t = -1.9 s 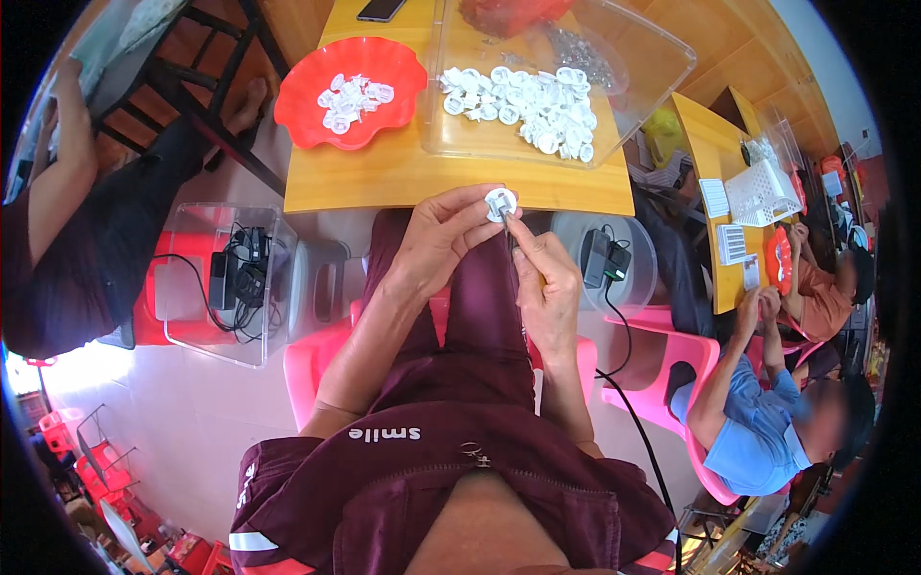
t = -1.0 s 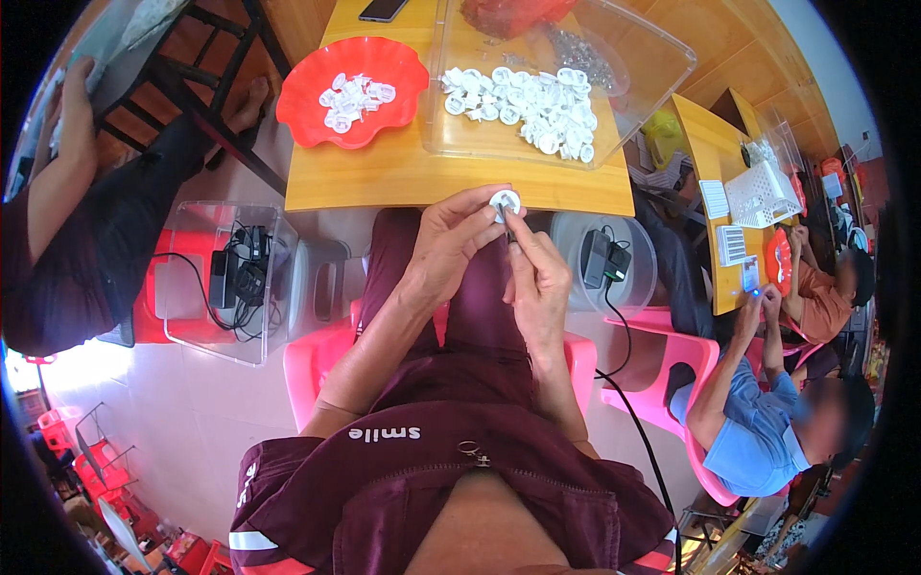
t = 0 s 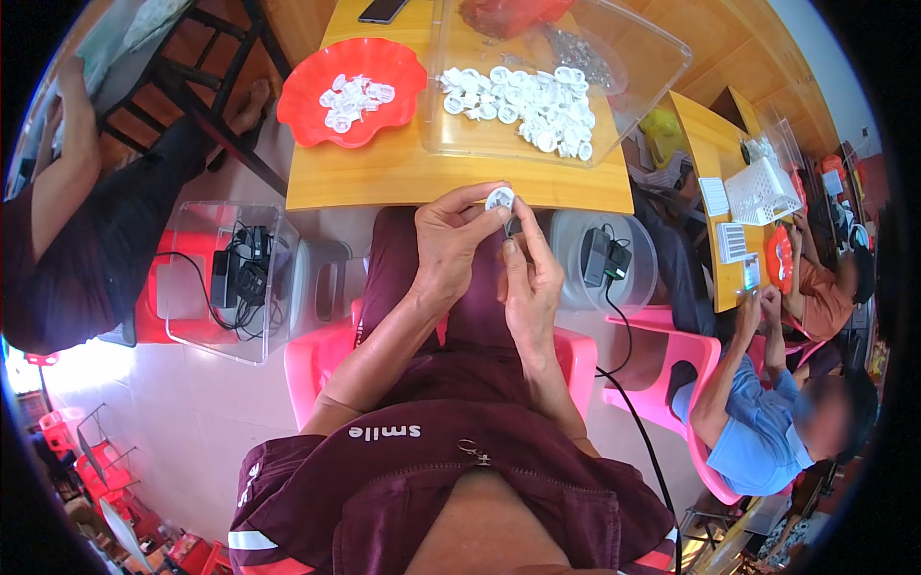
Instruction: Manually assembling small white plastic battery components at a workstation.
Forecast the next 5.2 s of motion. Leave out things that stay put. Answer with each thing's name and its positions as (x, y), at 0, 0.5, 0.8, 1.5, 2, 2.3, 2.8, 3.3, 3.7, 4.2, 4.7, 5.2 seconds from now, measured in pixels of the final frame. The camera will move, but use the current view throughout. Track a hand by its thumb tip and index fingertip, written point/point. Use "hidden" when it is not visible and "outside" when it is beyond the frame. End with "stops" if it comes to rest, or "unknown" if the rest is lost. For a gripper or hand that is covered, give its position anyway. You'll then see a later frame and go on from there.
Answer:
round white plastic battery cap: (499, 200) (492, 202) (489, 203) (494, 209) (496, 210) (497, 214) (497, 214) (502, 221) stops
small yellow-handled screwdriver: (511, 236) (508, 236) (506, 236) (511, 242) (513, 242) (514, 244) (514, 247) stops
left hand: (502, 212)/(500, 183) (496, 213)/(491, 187) (493, 212)/(487, 188) (499, 218)/(496, 193) (500, 219)/(500, 196) (501, 221)/(501, 199) (502, 222)/(503, 201) (505, 226)/(506, 206) stops
right hand: (511, 245)/(520, 200) (506, 243)/(511, 203) (504, 241)/(507, 203) (509, 251)/(515, 209) (510, 252)/(515, 212) (513, 254)/(514, 214) stops

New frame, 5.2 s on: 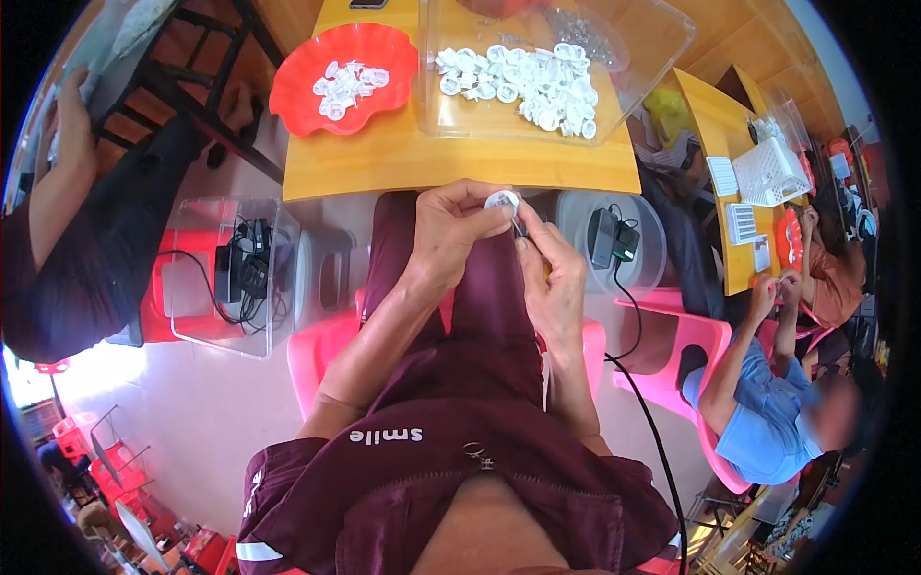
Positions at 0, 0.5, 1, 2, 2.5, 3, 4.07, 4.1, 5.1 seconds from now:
round white plastic battery cap: (502, 203) (500, 198) (501, 200) (504, 198) (501, 194) (509, 197) (441, 160) (418, 144) hidden
small yellow-handled screwdriver: (521, 236) (522, 233) (520, 234) (532, 231) (531, 229) (531, 235) (506, 217) (506, 215) (483, 258)
left hand: (506, 211)/(506, 190) (503, 209)/(506, 185) (504, 210)/(507, 187) (491, 191)/(506, 184) (477, 180)/(503, 175) (488, 188)/(507, 181) (429, 156)/(437, 141) (407, 143)/(414, 128) (469, 99)/(465, 96)
right hand: (521, 242)/(522, 200) (523, 241)/(521, 198) (521, 240)/(520, 198) (532, 233)/(531, 200) (535, 235)/(531, 202) (530, 236)/(522, 205) (506, 220)/(500, 189) (505, 222)/(501, 192) (481, 254)/(480, 240)

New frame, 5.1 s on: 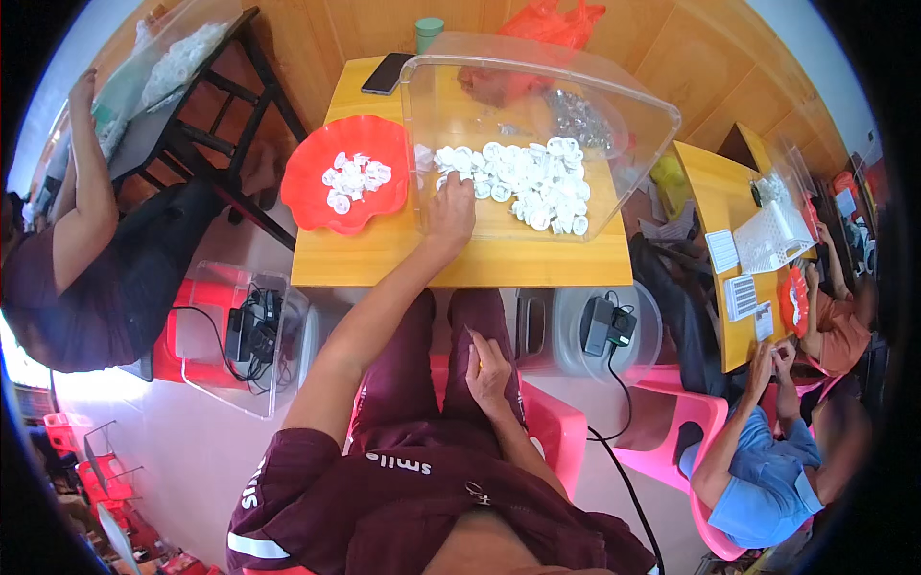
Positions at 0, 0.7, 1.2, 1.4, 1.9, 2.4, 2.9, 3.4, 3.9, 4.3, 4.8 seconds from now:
small yellow-handled screwdriver: (476, 349) (496, 332) (509, 333) (516, 333) (530, 331) (523, 329) (514, 332) (488, 340) (488, 344) hidden hidden
left hand: (470, 195)/(466, 192) (470, 333)/(477, 317) (468, 334)/(474, 302) (473, 338)/(480, 305) (476, 325)/(490, 297) (474, 311)/(498, 304) (458, 307)/(482, 288) (458, 307)/(479, 287) (460, 309)/(478, 287) (464, 311)/(481, 291) (467, 313)/(483, 291)
right hand: (474, 345)/(474, 332) (497, 315)/(482, 306) (488, 336)/(492, 313) (489, 334)/(501, 310) (503, 328)/(514, 304) (500, 327)/(506, 309) (509, 325)/(512, 298) (494, 344)/(486, 314) stops

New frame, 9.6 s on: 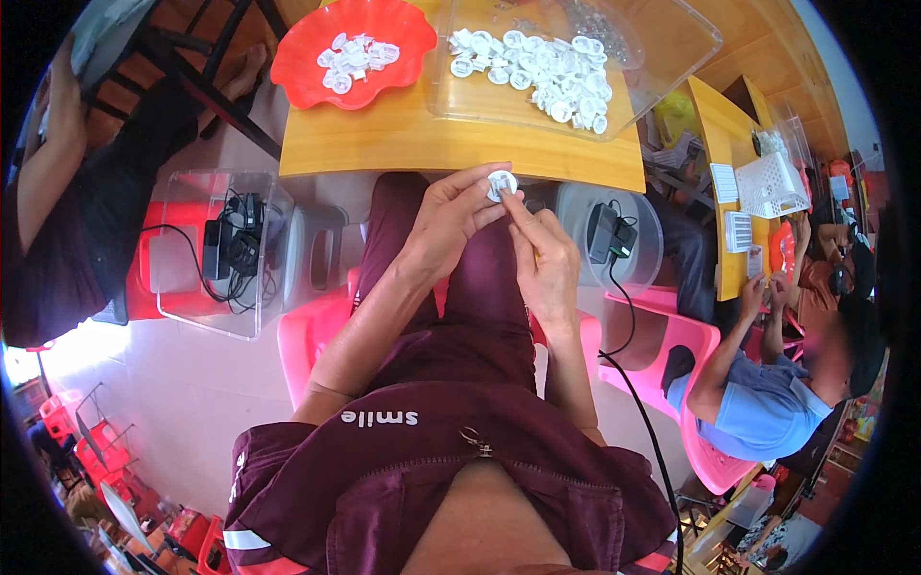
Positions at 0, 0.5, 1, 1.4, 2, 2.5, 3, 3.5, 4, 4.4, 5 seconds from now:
left hand: (487, 180)/(506, 166) (498, 183)/(513, 169) (520, 188)/(520, 163) (513, 192)/(512, 169) (509, 191)/(510, 168) (515, 194)/(518, 165) stops
right hand: (519, 226)/(510, 193) (516, 220)/(512, 190) (515, 225)/(541, 183) (511, 231)/(525, 185) (509, 225)/(521, 182) (513, 227)/(525, 183) (517, 228)/(525, 187) (519, 231)/(527, 190) stops

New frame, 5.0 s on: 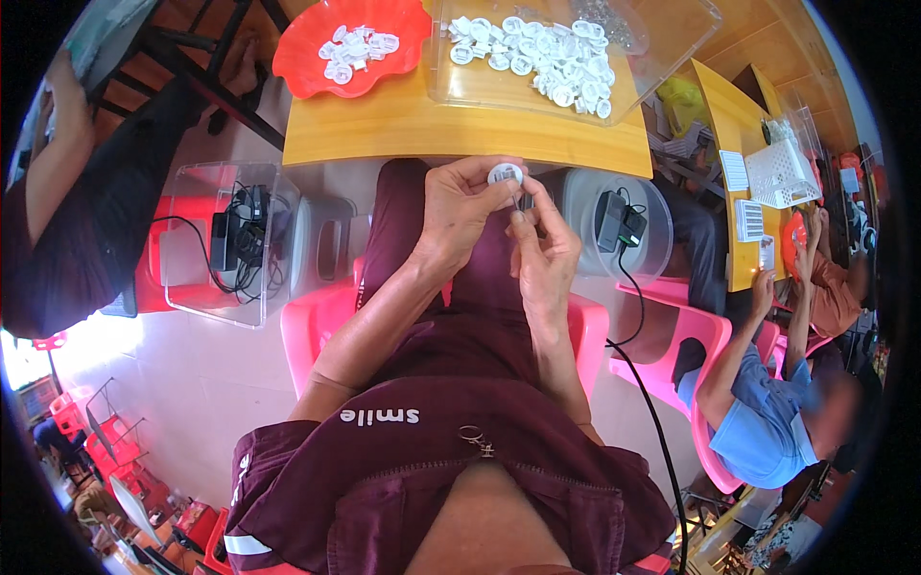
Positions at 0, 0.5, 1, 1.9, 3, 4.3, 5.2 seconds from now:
round white plastic battery cap: (505, 175) (513, 176) (511, 180) (515, 183) (354, 60) hidden hidden
small yellow-handled screwdriver: (521, 211) (528, 212) (526, 215) (525, 215) (519, 231) (465, 260) (432, 216)
left hand: (514, 182)/(518, 163) (515, 187)/(524, 167) (517, 186)/(524, 169) (521, 183)/(527, 169) (366, 75)/(362, 62) (470, 211)/(500, 243) (427, 180)/(443, 157)
right hand: (514, 214)/(522, 178) (524, 221)/(533, 183) (524, 222)/(530, 186) (525, 215)/(533, 181) (519, 235)/(514, 215) outside (457, 233)/(464, 176)

